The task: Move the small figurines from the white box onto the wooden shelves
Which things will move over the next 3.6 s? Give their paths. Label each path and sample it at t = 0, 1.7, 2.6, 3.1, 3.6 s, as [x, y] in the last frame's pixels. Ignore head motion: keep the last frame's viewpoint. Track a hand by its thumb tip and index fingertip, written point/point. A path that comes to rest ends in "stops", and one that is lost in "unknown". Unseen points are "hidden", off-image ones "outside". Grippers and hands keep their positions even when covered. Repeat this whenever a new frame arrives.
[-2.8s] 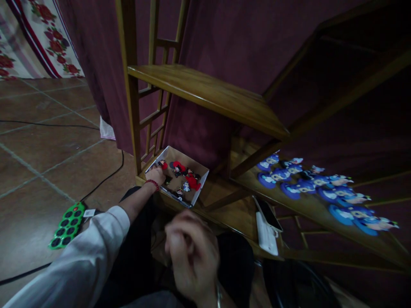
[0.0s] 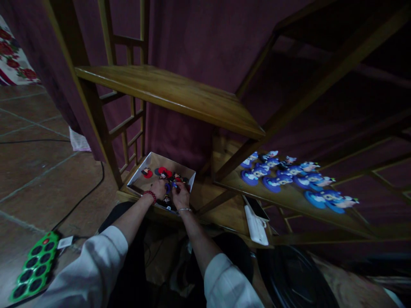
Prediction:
left hand: [165, 187]/[169, 185] [172, 185]/[176, 182] [174, 183]/[175, 182] stops

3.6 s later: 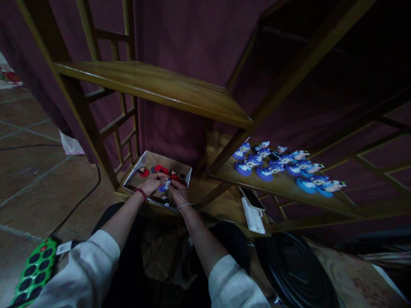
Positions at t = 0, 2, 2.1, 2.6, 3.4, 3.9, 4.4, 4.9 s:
small white and purple figurine on a purple base: [166, 186] [169, 185] [169, 185] [170, 184] [171, 184] [169, 182] [169, 182] [171, 179]
left hand: [170, 178]/[170, 178] [168, 187]/[170, 185] [167, 187]/[170, 185] [160, 190]/[166, 188] [161, 191]/[163, 184] [165, 188]/[167, 180] [167, 186]/[169, 177] [169, 183]/[170, 177]

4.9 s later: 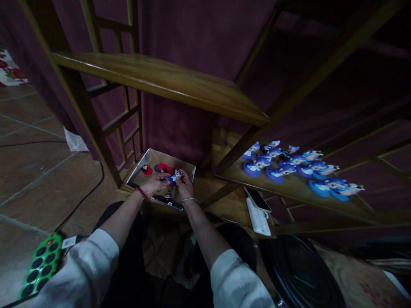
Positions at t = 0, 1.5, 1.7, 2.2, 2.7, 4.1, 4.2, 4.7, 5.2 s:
small white and purple figurine on a purple base: [174, 178] [175, 174] [176, 174] [176, 175] [175, 177] [175, 178] [175, 180] [171, 183] [171, 186]
right hand: [177, 177]/[179, 170] [178, 174]/[178, 168] [178, 174]/[178, 168] [178, 176]/[177, 171] [178, 177]/[176, 171] [177, 179]/[175, 175] [177, 180]/[173, 177] [174, 184]/[169, 183] [175, 187]/[172, 185]

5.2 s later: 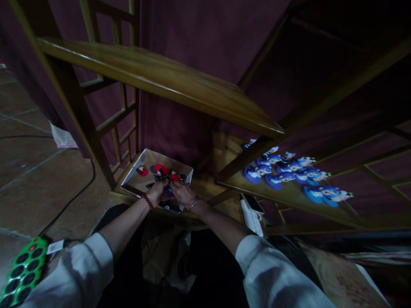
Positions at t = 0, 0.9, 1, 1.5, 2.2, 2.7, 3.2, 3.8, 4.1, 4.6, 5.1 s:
small white and purple figurine on a purple base: [169, 189] [166, 190] [166, 190] [167, 189] [173, 178] [173, 175] [174, 175] [173, 179] [170, 182] stops
left hand: [169, 181]/[172, 183] [167, 178]/[170, 180] [167, 178]/[170, 181] [170, 179]/[171, 181] [168, 181]/[172, 177] [168, 181]/[171, 177] [168, 180]/[170, 180] [168, 181]/[169, 181] [166, 185]/[168, 182] [165, 189]/[170, 185] [161, 189]/[165, 189]
right hand: [173, 190]/[170, 188] [169, 193]/[167, 189] [169, 193]/[167, 187] [167, 195]/[166, 187] [176, 179]/[171, 176] [176, 176]/[171, 170] [176, 175]/[174, 171] [175, 180]/[172, 175] [172, 183]/[169, 178] [171, 186]/[167, 181] [172, 186]/[167, 181]

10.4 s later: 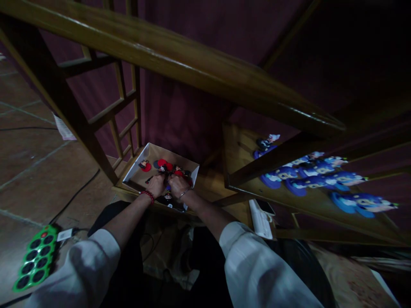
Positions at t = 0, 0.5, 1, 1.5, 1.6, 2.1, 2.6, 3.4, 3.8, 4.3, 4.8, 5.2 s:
small white and purple figurine on a purple base: [168, 187] [168, 186] [169, 186] [168, 182] [169, 180] [169, 184] [172, 192] [194, 211] [214, 222] [237, 236] [266, 247] [299, 255]
left hand: [164, 183]/[166, 182] [163, 183]/[166, 183] [164, 182]/[167, 180] [164, 182]/[166, 180] [164, 182]/[166, 179] [166, 185]/[168, 182] [166, 193]/[167, 192] [192, 218]/[187, 211] [214, 230]/[203, 223] [237, 247]/[232, 234] [267, 267]/[266, 247] [292, 269]/[288, 250]
right hand: [172, 182]/[169, 182] [170, 183]/[167, 182] [172, 183]/[168, 181] [173, 179]/[168, 176] [172, 179]/[168, 175] [172, 184]/[169, 182] [170, 192]/[170, 184] [195, 217]/[194, 204] [216, 227]/[214, 218] [242, 243]/[236, 234] [275, 256]/[265, 243] [316, 278]/[302, 253]

